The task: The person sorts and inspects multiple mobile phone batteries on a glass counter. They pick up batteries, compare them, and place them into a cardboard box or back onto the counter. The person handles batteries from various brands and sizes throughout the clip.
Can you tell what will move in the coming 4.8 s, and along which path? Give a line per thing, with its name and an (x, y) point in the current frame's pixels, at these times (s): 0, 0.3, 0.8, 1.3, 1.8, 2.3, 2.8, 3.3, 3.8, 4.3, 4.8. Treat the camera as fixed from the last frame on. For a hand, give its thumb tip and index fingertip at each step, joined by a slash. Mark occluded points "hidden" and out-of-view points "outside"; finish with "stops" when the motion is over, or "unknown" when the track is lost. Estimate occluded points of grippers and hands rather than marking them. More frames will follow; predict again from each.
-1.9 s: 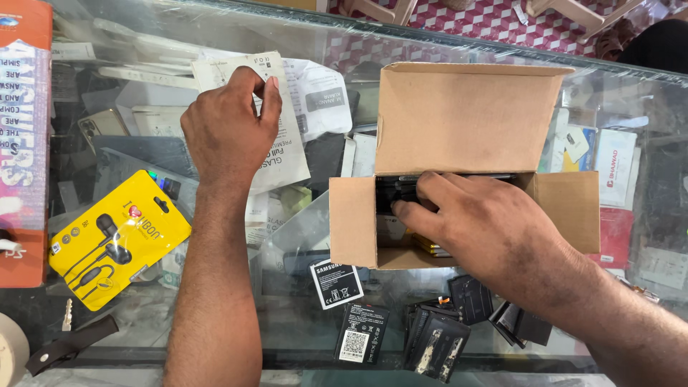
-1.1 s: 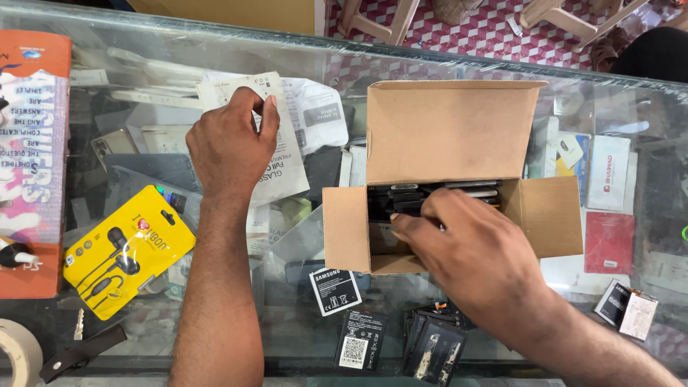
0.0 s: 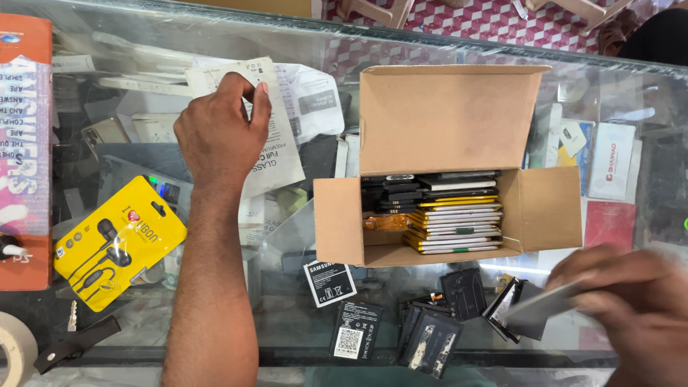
open cardboard box of batteries: (445, 175) (445, 175) (445, 175) (445, 175) (445, 175) (445, 175) (445, 175) (445, 175) (445, 175) (449, 160) (449, 164)
silver-white phone battery: (546, 300) (426, 312) (424, 279) stops
left hand: (263, 87)/(249, 102) (264, 87)/(249, 103) (264, 88)/(248, 102) (265, 88)/(248, 103) (267, 91)/(251, 104) (267, 91)/(250, 105) (268, 89)/(251, 101) (267, 88)/(251, 100) (266, 88)/(249, 101) (264, 90)/(248, 103) (275, 87)/(264, 102)
right hand: (572, 296)/(575, 279) (435, 298)/(437, 284) (451, 286)/(458, 270) (405, 233)/(405, 190) (403, 229)/(404, 194) (416, 226)/(409, 205) (400, 230)/(411, 218) (405, 234)/(411, 225) (390, 239)/(385, 217) (386, 209)/(380, 191) (391, 224)/(381, 207)

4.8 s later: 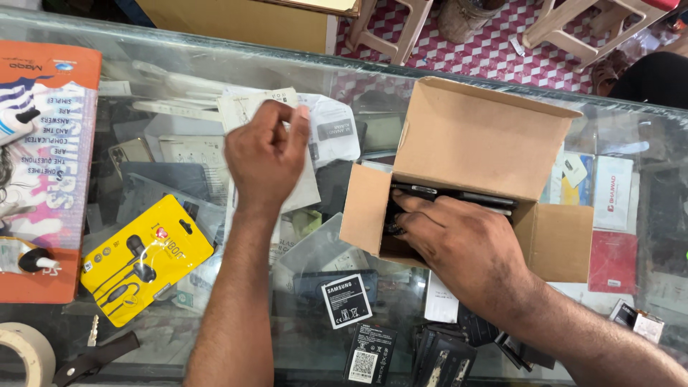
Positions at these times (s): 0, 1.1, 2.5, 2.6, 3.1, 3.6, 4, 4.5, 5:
open cardboard box of batteries: (471, 187) (472, 185) (469, 197) (470, 198) (462, 201) (460, 199) (458, 198) (445, 192) (445, 192)
left hand: (306, 110)/(294, 123) (363, 174)/(377, 182) (337, 211)/(374, 183) (336, 216)/(373, 185) (339, 216)/(377, 185) (333, 216)/(374, 186) (335, 192)/(365, 183) (364, 150)/(348, 172) (350, 143)/(356, 166)
right hand: (413, 243)/(404, 226) (401, 220)/(408, 211) (445, 275)/(435, 251) (438, 279)/(431, 260) (406, 269)/(412, 269) (415, 272)/(422, 268) (595, 285)/(577, 273) (465, 310)/(481, 282) (443, 309)/(458, 278)

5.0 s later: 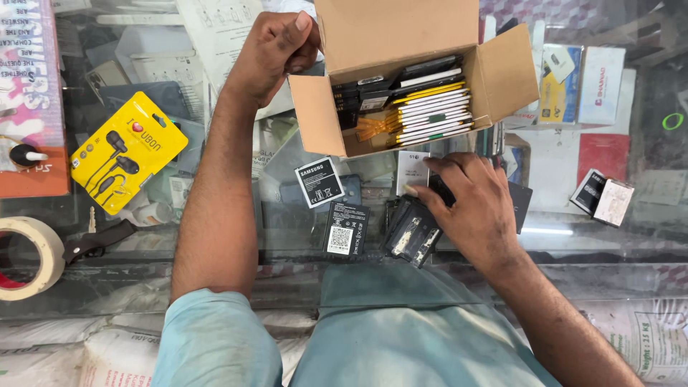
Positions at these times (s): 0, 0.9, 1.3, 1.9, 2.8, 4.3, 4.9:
open cardboard box of batteries: (404, 67) (403, 61) (384, 56) (396, 57) (407, 61) (402, 63) (402, 67)
silver-white phone battery: (412, 172) (516, 161) (614, 182) (572, 166) hidden hidden hidden
left hand: (301, 17)/(319, 55) (306, 12)/(313, 48) (307, 11)/(312, 49) (320, 12)/(326, 46) (317, 24)/(316, 55) (317, 27)/(325, 57) (316, 31)/(318, 61)
right hand: (412, 192)/(426, 161) (511, 161)/(526, 146) (616, 183)/(632, 164) (569, 174)/(594, 145) (389, 115)/(358, 94) (392, 108)/(360, 88) (397, 111)/(384, 102)

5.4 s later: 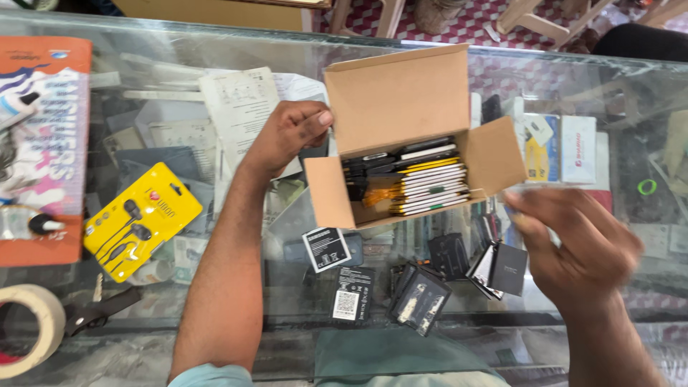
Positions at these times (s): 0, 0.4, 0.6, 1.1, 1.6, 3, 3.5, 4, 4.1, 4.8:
open cardboard box of batteries: (405, 142) (380, 137) (378, 138) (380, 135) (400, 138) (394, 136) stops
small stack of batteries with black HTC top: (500, 270) (500, 270) (487, 261) (473, 263) (527, 265) (362, 192) stops
black phone battery: (448, 256) (448, 256) (448, 256) (448, 256) (448, 256) (452, 260) (427, 291) (410, 289) (406, 290) (397, 290)
stack of worn black batteries: (417, 298) (417, 298) (417, 298) (417, 298) (417, 298) (417, 298) (417, 298) (402, 295) (400, 294) (393, 296)
left hand: (328, 119)/(324, 141) (314, 116)/(313, 133) (316, 112)/(315, 134) (316, 114)/(313, 133) (328, 116)/(322, 137) (325, 110)/(312, 134) stops
right hand: (519, 210)/(520, 201) (512, 298)/(533, 248) (493, 294)/(522, 237) (472, 288)/(500, 243) (519, 282)/(524, 250) (449, 285)/(448, 238) (417, 305)/(421, 279) (408, 317)/(411, 242) (404, 317)/(405, 249) (398, 322)/(390, 252)

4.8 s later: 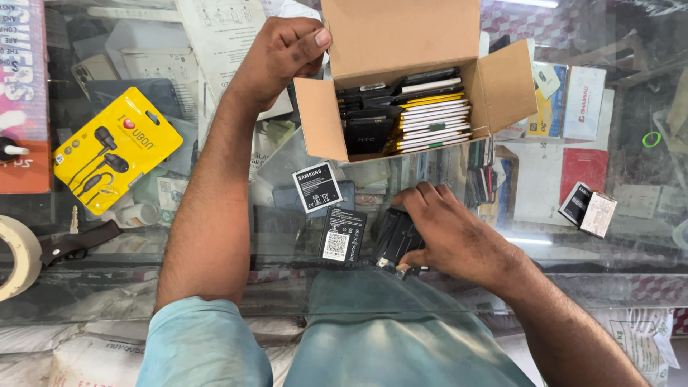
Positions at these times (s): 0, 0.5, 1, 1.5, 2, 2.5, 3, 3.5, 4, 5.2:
black phone battery: (402, 236) (404, 235) (402, 231) (423, 233) (413, 239) (416, 235) (446, 218) (447, 213) (464, 196) (403, 136)
stack of worn black batteries: (398, 243) (400, 243) (398, 236) (419, 236) (410, 243) (411, 241) (444, 223) (447, 214) (463, 196) (403, 136)
left hand: (326, 35)/(316, 67) (302, 16)/(318, 35) (353, 255)/(340, 236) (419, 264)/(396, 208) (411, 257)/(391, 226) (413, 246)/(399, 242) (454, 232)/(433, 212) (452, 228)/(425, 204) (467, 222)/(428, 168) (382, 156)/(380, 120)
right hand: (402, 268)/(396, 198) (406, 259)/(430, 192) (412, 271)/(437, 240) (423, 261)/(457, 236) (414, 259)/(427, 239) (416, 253)/(432, 239) (457, 239)/(444, 213) (473, 227)/(457, 187) (468, 223)/(467, 168) (415, 159)/(407, 111)

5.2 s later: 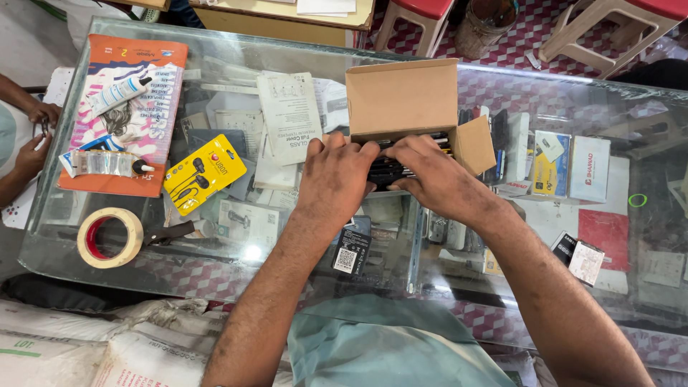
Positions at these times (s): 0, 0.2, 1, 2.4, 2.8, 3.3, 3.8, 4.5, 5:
black phone battery: (385, 172) (387, 172) (382, 173) (382, 167) (385, 179) (411, 244) (428, 239) (477, 229) (458, 230)
stack of worn black batteries: (385, 172) (387, 172) (382, 173) (375, 164) (381, 179) (406, 251) (416, 244) (413, 243) (425, 240)
left hand: (371, 187)/(369, 159) (372, 189)/(374, 160) (361, 174)/(369, 164) (372, 179)/(362, 149) (378, 187)/(370, 167) (413, 253)/(401, 238) (411, 245)/(405, 231) (411, 240)/(400, 226) (441, 257)/(417, 219)
right hand: (392, 189)/(386, 154) (394, 188)/(393, 156) (386, 190)/(387, 162) (460, 192)/(455, 174) (384, 214)/(407, 156) (410, 269)/(414, 238) (426, 252)/(430, 233) (477, 235)/(475, 215) (470, 227)/(457, 215)

